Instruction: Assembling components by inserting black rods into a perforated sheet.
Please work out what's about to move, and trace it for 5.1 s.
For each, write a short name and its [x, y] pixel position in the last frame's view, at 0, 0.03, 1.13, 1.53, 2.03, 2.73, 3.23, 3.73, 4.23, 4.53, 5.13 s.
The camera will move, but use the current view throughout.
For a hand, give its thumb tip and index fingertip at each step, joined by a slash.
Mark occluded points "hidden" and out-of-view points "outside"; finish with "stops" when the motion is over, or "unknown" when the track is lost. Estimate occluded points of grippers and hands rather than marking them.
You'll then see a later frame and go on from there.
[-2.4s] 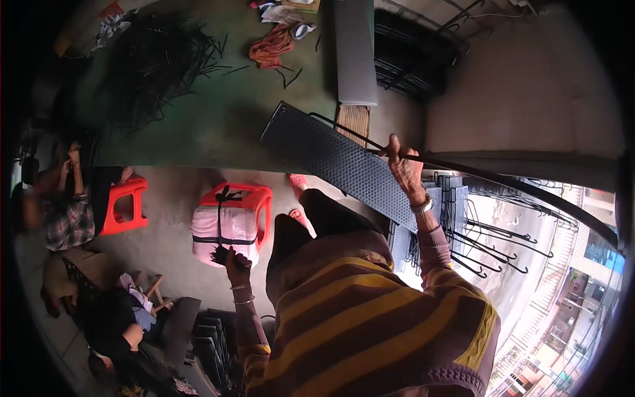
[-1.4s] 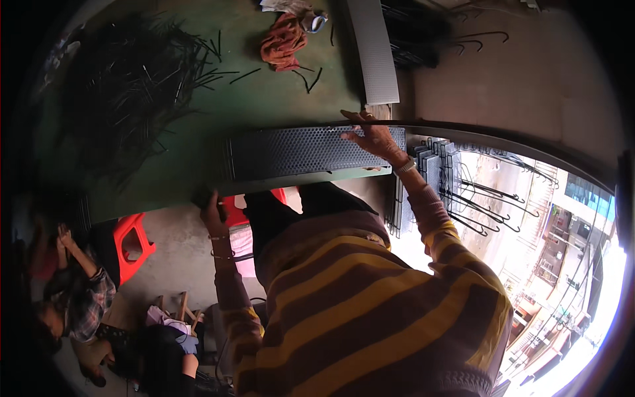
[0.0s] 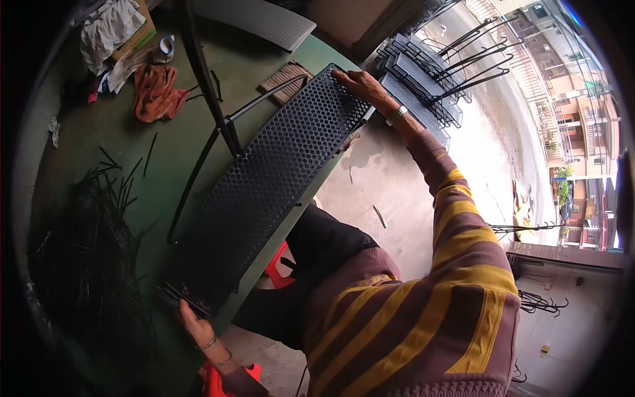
black perforated sheet with metal hanger frame: [270, 177] [270, 177] [257, 173] [256, 174] [254, 178] [251, 167] [258, 179] stops
bundle of thin black rods: [185, 300] [184, 300] [171, 291] [178, 288] [174, 287] [177, 282] [190, 310] [270, 245] [292, 201] [315, 184] [323, 158]
thin black rod: hidden hidden hidden hidden hidden hidden hidden hidden [356, 101] [351, 70] [335, 65]
left hand: [195, 307]/[181, 293] [195, 310]/[179, 296] [171, 291]/[171, 281] [180, 287]/[180, 285] [186, 284]/[194, 290] [190, 277]/[200, 286] [190, 299]/[195, 284] [288, 229]/[294, 228] [305, 186]/[306, 181] [328, 171]/[328, 169] [338, 151]/[347, 163]
right hand: [337, 70]/[342, 80] [335, 73]/[340, 82] [327, 72]/[338, 83] [330, 71]/[340, 84] [334, 63]/[350, 79] [338, 56]/[330, 52] [304, 102]/[291, 101] [278, 217]/[272, 212] [372, 86]/[368, 81] [364, 59]/[361, 55] [334, 58]/[332, 57]

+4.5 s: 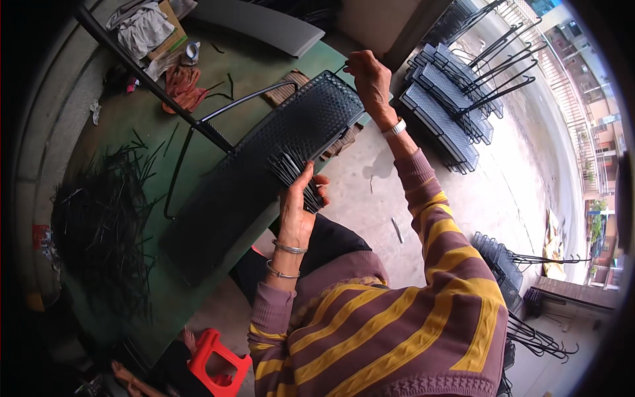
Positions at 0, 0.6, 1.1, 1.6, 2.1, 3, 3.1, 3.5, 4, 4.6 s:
bundle of thin black rods: [297, 177] [305, 152] [302, 148] [298, 153] [306, 158] [300, 162] [300, 162] [303, 158] stops
thin black rod: hidden hidden hidden [321, 129] [332, 64] [330, 65] stops
left hand: [309, 165]/[312, 164] [320, 146]/[329, 159] [319, 139]/[322, 144] [314, 140]/[320, 144] [318, 151]/[321, 144] [311, 151]/[318, 152] [310, 150]/[318, 150] [315, 148]/[321, 152] [319, 150]/[323, 151] [322, 146]/[326, 152]
right hand: [354, 60]/[352, 56] [331, 62]/[330, 61] [318, 111]/[318, 107] [329, 108]/[328, 112] [342, 55]/[343, 58] [334, 52]/[335, 52] [334, 52]/[336, 54] [327, 55]/[330, 59] [330, 56]/[328, 58] [326, 61]/[324, 60]

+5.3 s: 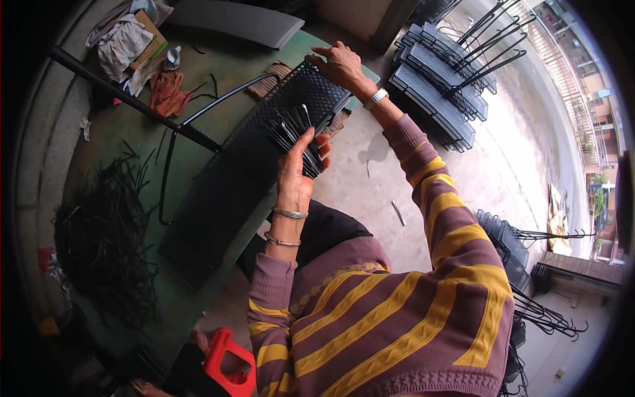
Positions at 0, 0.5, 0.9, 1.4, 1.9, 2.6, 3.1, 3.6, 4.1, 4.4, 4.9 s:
bundle of thin black rods: [297, 141] [296, 142] [299, 154] [304, 159] [295, 143] [298, 145] [303, 154] [300, 147] stops
thin black rod: hidden hidden [321, 59] [309, 61] [304, 62] [310, 60] hidden hidden hidden hidden hidden
thin black rod: hidden hidden hidden hidden hidden [316, 136] [321, 57] [309, 60] [313, 59] hidden hidden
thin black rod: hidden hidden hidden hidden hidden hidden hidden hidden hidden [315, 122] [318, 56]
left hand: [310, 130]/[314, 131] [314, 132]/[319, 133] [308, 134]/[312, 134] [313, 143]/[316, 143] [307, 132]/[311, 131] [313, 133]/[318, 134] [308, 137]/[313, 138] [309, 135]/[313, 139] [309, 133]/[314, 135] [311, 133]/[315, 135] [306, 136]/[313, 138]
right hand: [310, 58]/[313, 57] [312, 112]/[309, 112] [332, 51]/[332, 49] [314, 49]/[317, 51] [307, 53]/[304, 51] [316, 111]/[311, 109] [332, 47]/[335, 49] [313, 53]/[312, 53] [324, 60]/[328, 52] [320, 98]/[318, 101] [326, 42]/[328, 41]

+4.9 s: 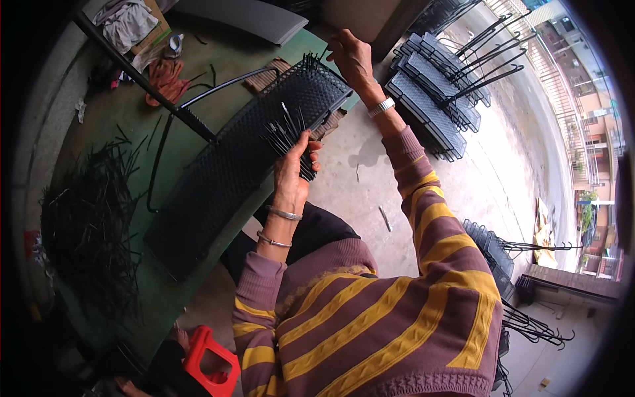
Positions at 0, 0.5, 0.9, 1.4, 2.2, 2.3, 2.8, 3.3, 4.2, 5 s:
thin black rod: hidden hidden hidden hidden hidden [304, 128] [314, 57] [307, 57] [303, 58] hidden
right hand: [332, 42]/[334, 42] [325, 37]/[323, 40] [324, 33]/[320, 33] [322, 37]/[321, 38] [308, 114]/[303, 110] [307, 109]/[305, 110] [319, 46]/[319, 45] [313, 41]/[313, 41] [306, 50]/[304, 49] [308, 112]/[301, 106]

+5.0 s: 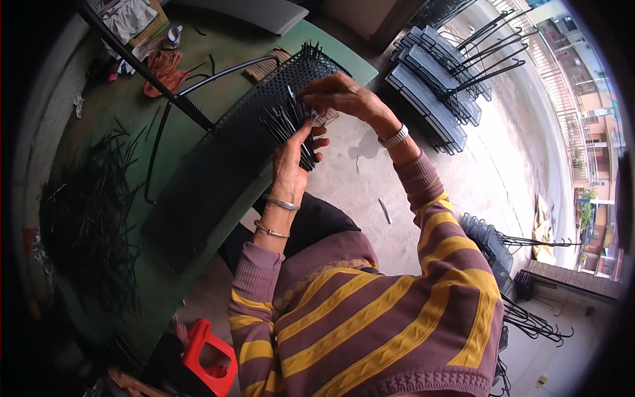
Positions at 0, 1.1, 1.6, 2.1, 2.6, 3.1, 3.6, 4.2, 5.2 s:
thin black rod: hidden hidden hidden hidden hidden hidden [315, 115] [334, 50] [328, 53]
left hand: [310, 119]/[315, 120] [309, 129]/[312, 129] [310, 127]/[312, 132] [308, 124]/[312, 125] [307, 121]/[313, 124] [312, 122]/[315, 124] [320, 127]/[322, 127] [315, 127]/[318, 126] [313, 123]/[316, 125]
right hand: [311, 99]/[303, 94] [330, 36]/[332, 36] [328, 35]/[327, 35] [320, 46]/[317, 44] [316, 44]/[316, 41] [316, 62]/[316, 59] [320, 93]/[317, 96] [348, 38]/[348, 37] [330, 49]/[331, 47]

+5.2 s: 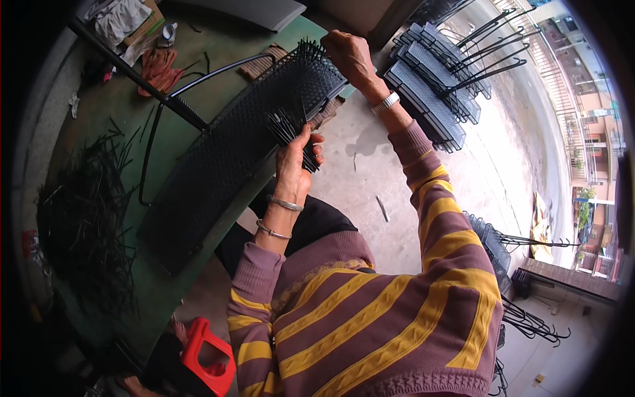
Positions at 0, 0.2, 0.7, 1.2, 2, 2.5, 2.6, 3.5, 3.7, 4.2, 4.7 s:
thin black rod: hidden hidden hidden hidden hidden hidden hidden hidden [297, 119] [312, 46] [312, 45]
right hand: [325, 46]/[325, 45] [323, 40]/[320, 41] [313, 76]/[315, 81] [352, 29]/[354, 32] [329, 26]/[325, 25] [329, 39]/[329, 41] [328, 44]/[331, 41] [303, 102]/[297, 103] [301, 103]/[297, 105] [317, 32]/[316, 31] [316, 31]/[315, 30]

